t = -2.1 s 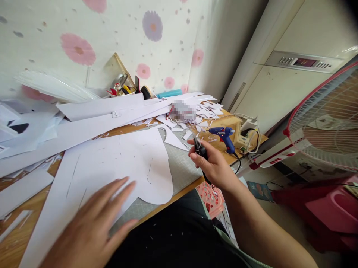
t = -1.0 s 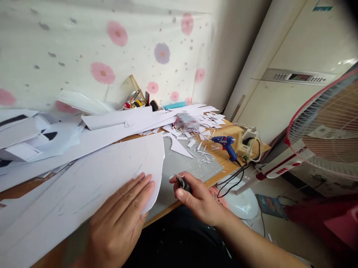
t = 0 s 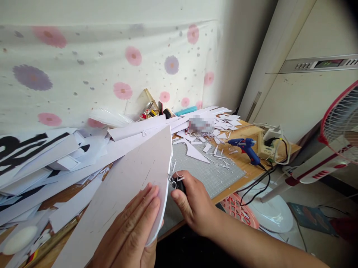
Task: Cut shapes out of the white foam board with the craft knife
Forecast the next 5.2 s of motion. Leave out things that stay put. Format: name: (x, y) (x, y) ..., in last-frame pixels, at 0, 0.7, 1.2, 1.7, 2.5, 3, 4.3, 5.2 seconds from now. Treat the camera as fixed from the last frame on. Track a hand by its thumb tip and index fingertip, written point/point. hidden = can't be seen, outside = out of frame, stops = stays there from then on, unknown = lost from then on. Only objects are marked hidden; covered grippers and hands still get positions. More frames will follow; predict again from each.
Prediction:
large white foam board with pen marks: (123, 192) (132, 184) (137, 184) (142, 184) (135, 187) (135, 186) (139, 182) (139, 183)
black craft knife: (178, 183) (189, 173) (181, 169) (205, 169) (213, 163) (208, 160) (205, 184) (205, 185)
left hand: (147, 218)/(159, 201) (157, 217)/(171, 205) unknown
right hand: (172, 198)/(170, 187) (182, 178)/(180, 172) (173, 178)/(172, 169) (200, 143)/(195, 147) (210, 153)/(210, 141) (210, 152)/(202, 146) (194, 190)/(185, 178) (194, 191)/(184, 179)

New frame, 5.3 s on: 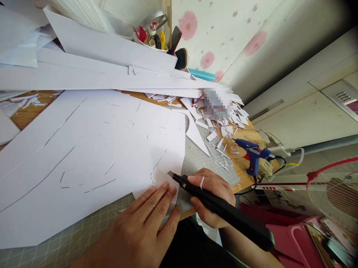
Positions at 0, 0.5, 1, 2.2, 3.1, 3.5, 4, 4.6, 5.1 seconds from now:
large white foam board with pen marks: (96, 155) (97, 155) (98, 154) (96, 157) (83, 163) (85, 161) (83, 161) stops
black craft knife: (221, 207) (219, 209) (221, 207) (252, 204) (216, 173) (203, 170) (206, 182) (206, 205) (204, 208)
left hand: (169, 230)/(180, 209) (170, 230)/(180, 210) (168, 227)/(185, 205) (165, 226)/(182, 206) (172, 242)/(184, 224) (173, 244)/(184, 223) (171, 247)/(185, 221) (169, 252)/(183, 223) (166, 252)/(181, 224)
right hand: (193, 201)/(187, 183) (192, 200)/(186, 183) (194, 200)/(184, 186) (223, 208)/(215, 188) (192, 178)/(189, 173) (180, 167)/(184, 175) (175, 182)/(181, 177) (169, 188)/(175, 182) (166, 189)/(174, 181)

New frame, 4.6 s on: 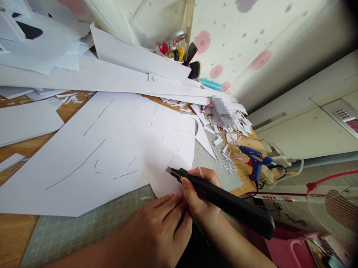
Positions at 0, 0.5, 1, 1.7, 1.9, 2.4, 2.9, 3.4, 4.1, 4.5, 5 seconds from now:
black craft knife: (217, 197) (215, 199) (212, 214) (217, 221) (220, 223) (234, 194) (225, 200) (225, 200) (225, 190) (222, 181) (219, 176)
right hand: (183, 181)/(188, 176) (181, 181)/(188, 175) (181, 186)/(185, 184) (185, 196)/(188, 190) (189, 196)/(191, 192) (202, 188)/(205, 182) (192, 192)/(195, 186) (192, 193)/(194, 186) (198, 200)/(191, 188) (193, 189)/(190, 180) (193, 177)/(195, 177)

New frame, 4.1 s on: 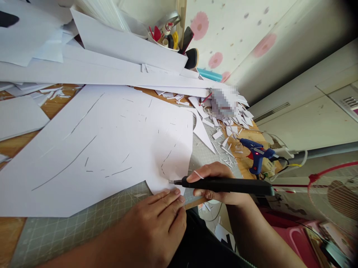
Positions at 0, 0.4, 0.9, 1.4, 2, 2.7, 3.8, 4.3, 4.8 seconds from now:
large white foam board with pen marks: (107, 147) (107, 148) (107, 147) (106, 148) (106, 147) (106, 148) (110, 151) (121, 144) (116, 150)
black craft knife: (223, 185) (219, 177) (217, 171) (208, 158) (200, 147) (195, 141) (198, 133) (210, 125) (196, 131)
left hand: (179, 226)/(187, 211) (181, 226)/(189, 210) (179, 229)/(188, 212) (179, 225)/(189, 211) (175, 220)/(186, 211) (172, 218)/(187, 213) (177, 222)/(187, 214) (182, 226)/(191, 217) (183, 225)/(191, 218)
right hand: (195, 196)/(188, 184) (188, 185)/(187, 175) (190, 173)/(192, 172) (187, 168)/(194, 159) (181, 160)/(186, 157) (180, 152)/(184, 152) (183, 141)/(189, 140) (195, 131)/(203, 132) (174, 137)/(182, 140)

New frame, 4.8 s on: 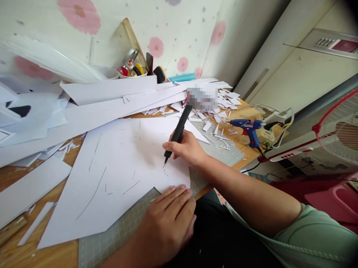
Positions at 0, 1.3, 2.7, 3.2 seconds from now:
black craft knife: (178, 133) (175, 140) (178, 135) (178, 131)
left hand: (191, 210)/(197, 203) (184, 205)/(188, 199) stops
right hand: (161, 145)/(171, 144) (163, 152)/(170, 150) (167, 144)/(174, 143) (167, 140)/(174, 139)

